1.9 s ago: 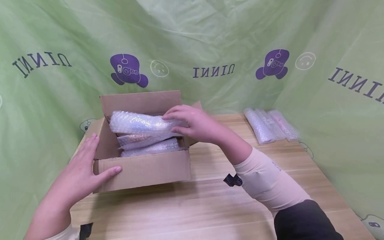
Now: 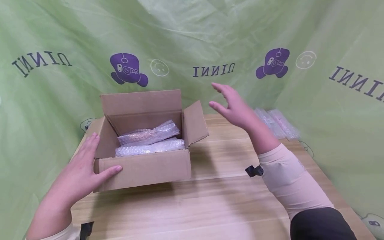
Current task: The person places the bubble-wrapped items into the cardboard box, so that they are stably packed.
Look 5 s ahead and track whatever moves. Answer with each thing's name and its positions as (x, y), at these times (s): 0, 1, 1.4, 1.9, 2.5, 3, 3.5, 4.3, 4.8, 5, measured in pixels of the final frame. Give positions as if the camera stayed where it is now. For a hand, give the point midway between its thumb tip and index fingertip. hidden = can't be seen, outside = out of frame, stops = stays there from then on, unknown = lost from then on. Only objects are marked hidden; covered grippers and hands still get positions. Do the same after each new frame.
bubble-wrapped white roll: (256, 124) (256, 124) (255, 122) (254, 122) (254, 123) (253, 120) (245, 106) (206, 77) (163, 81) (149, 93)
right hand: (211, 93) (254, 112) (257, 123) (259, 127) (259, 127) (257, 123) (249, 109) (217, 86) (178, 89) (165, 97)

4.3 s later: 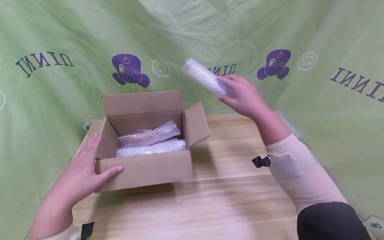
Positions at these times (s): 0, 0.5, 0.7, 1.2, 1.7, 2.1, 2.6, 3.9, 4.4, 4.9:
bubble-wrapped white roll: (208, 78) (165, 82) (152, 93) (140, 124) (144, 138) (145, 140) (145, 139) stops
right hand: (218, 87) (180, 89) (166, 97) (150, 124) (151, 137) (150, 139) (150, 136) (235, 85) (258, 100) (267, 115)

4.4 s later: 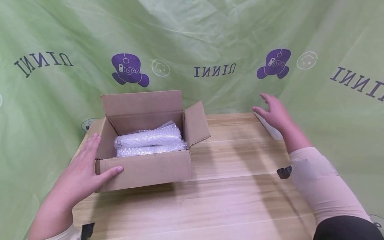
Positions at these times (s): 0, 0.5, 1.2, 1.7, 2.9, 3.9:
bubble-wrapped flat pale item: (269, 127) (269, 127) (270, 123) (270, 122) (259, 116) (222, 92)
right hand: (258, 100) (267, 115) (273, 130) (273, 129) (263, 116) (233, 94)

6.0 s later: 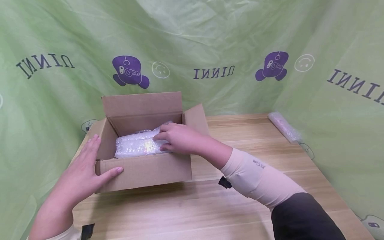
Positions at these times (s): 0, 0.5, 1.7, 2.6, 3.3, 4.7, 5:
bubble-wrapped pink item: (284, 127) (284, 127) (284, 127) hidden (282, 125) (267, 127) (256, 120)
right hand: (157, 146) (158, 146) (199, 93) (270, 102) (286, 128) (274, 129) (263, 122)

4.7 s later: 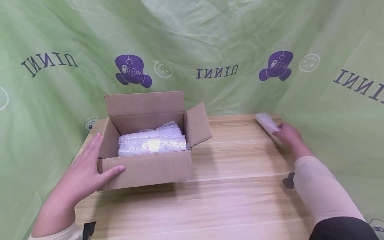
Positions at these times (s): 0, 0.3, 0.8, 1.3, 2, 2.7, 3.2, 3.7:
bubble-wrapped pink item: (271, 128) (259, 121) (239, 108) (216, 95) (170, 101) (152, 127) (151, 129) (148, 131)
right hand: (277, 129) (266, 123) (250, 113) (231, 103) (187, 106) (163, 126) (156, 134) (156, 139)

